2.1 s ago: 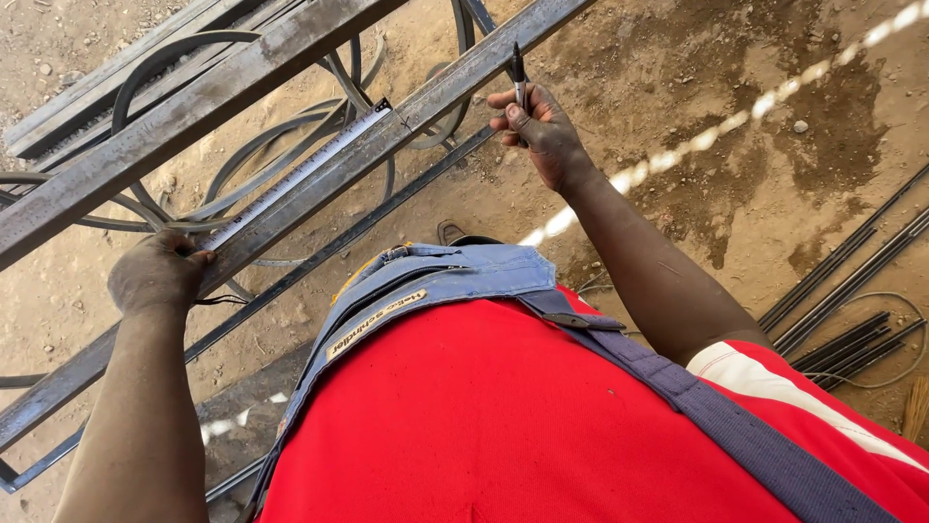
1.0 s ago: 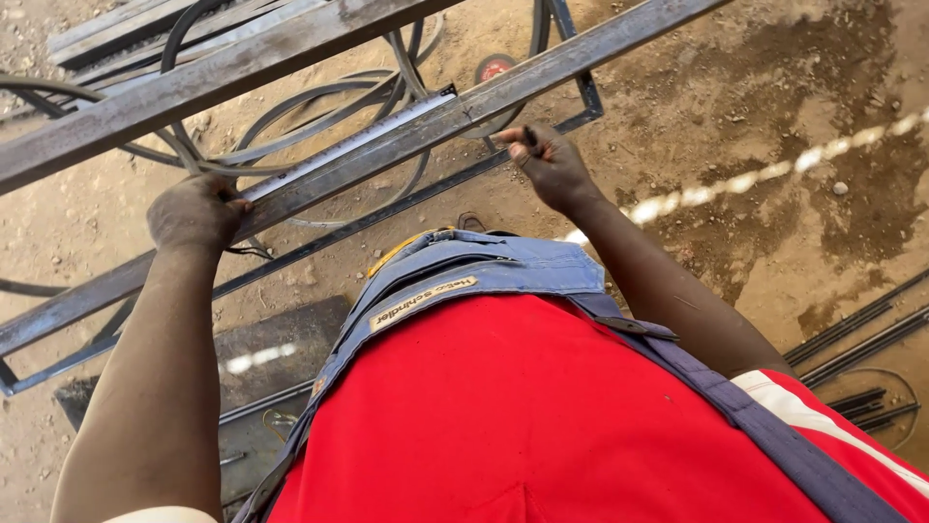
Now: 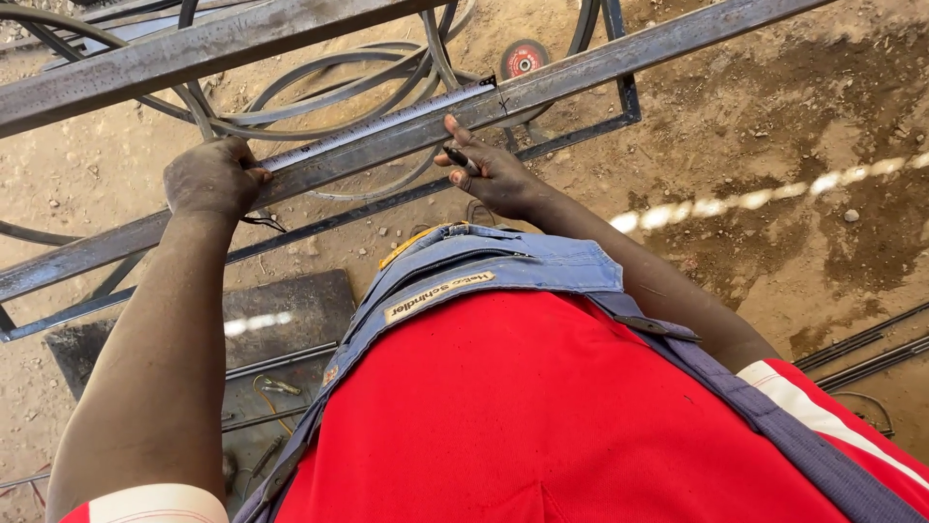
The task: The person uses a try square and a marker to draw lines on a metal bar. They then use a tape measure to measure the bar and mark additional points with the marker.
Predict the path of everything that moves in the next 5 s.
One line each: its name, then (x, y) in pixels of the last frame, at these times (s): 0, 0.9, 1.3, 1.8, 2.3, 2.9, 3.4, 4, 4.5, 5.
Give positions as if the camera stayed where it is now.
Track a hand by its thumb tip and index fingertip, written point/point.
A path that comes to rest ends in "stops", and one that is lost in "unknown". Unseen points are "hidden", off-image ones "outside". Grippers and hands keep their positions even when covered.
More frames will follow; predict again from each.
black and white marker: (462, 160) (463, 159) (462, 159) (464, 160) (464, 159) (468, 158) (516, 168) (525, 155) (564, 105) (542, 123)
right hand: (453, 178)/(436, 161) (455, 176)/(436, 160) (456, 177)/(437, 161) (456, 177)/(437, 161) (457, 175)/(436, 160) (457, 175)/(447, 128) (508, 186)/(502, 170) (533, 172)/(528, 137) (541, 117)/(552, 80) (537, 110)/(528, 98)

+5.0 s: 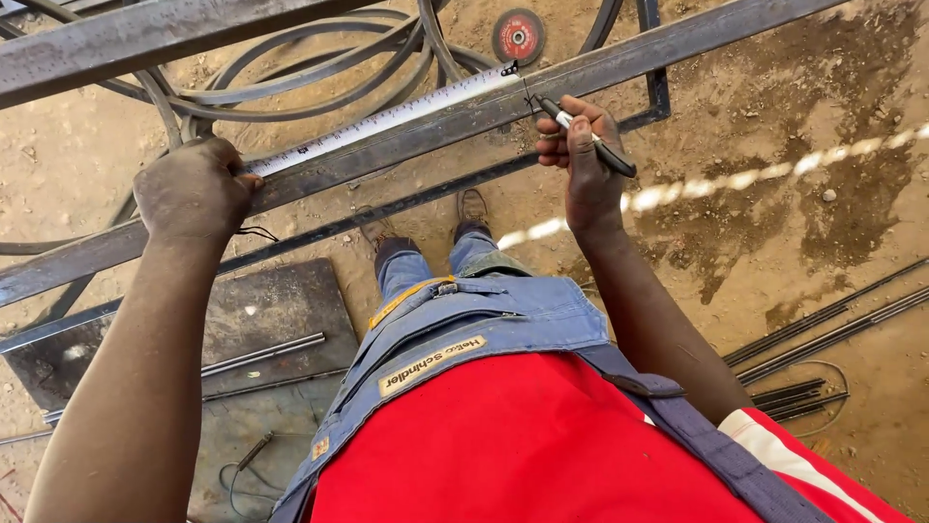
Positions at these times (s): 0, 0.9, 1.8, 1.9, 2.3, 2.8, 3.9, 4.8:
black and white marker: (584, 134) (580, 133) (526, 127) (524, 126) (526, 127) (509, 132) (479, 145) (450, 152)
right hand: (582, 122)/(566, 103) (553, 117)/(558, 98) (499, 116)/(508, 107) (500, 117)/(507, 108) (500, 118)/(507, 108) (484, 123)/(491, 113) (455, 139)/(460, 128) (428, 147)/(429, 135)

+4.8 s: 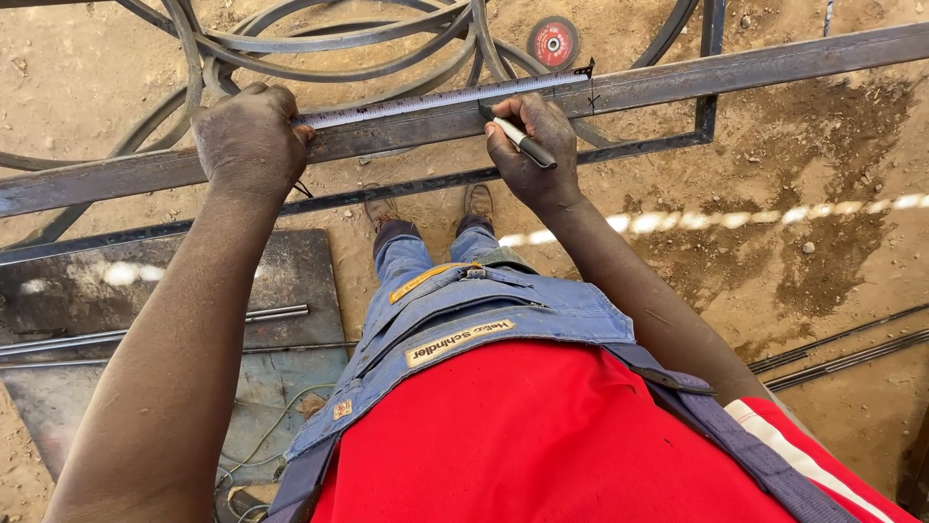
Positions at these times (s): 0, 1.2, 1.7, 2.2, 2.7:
black and white marker: (517, 137) (476, 138) (453, 145) (433, 143) (429, 147)
right hand: (496, 128)/(501, 116) (454, 132)/(459, 122) (429, 139)/(434, 126) (408, 138)/(412, 120) (401, 141)/(407, 128)

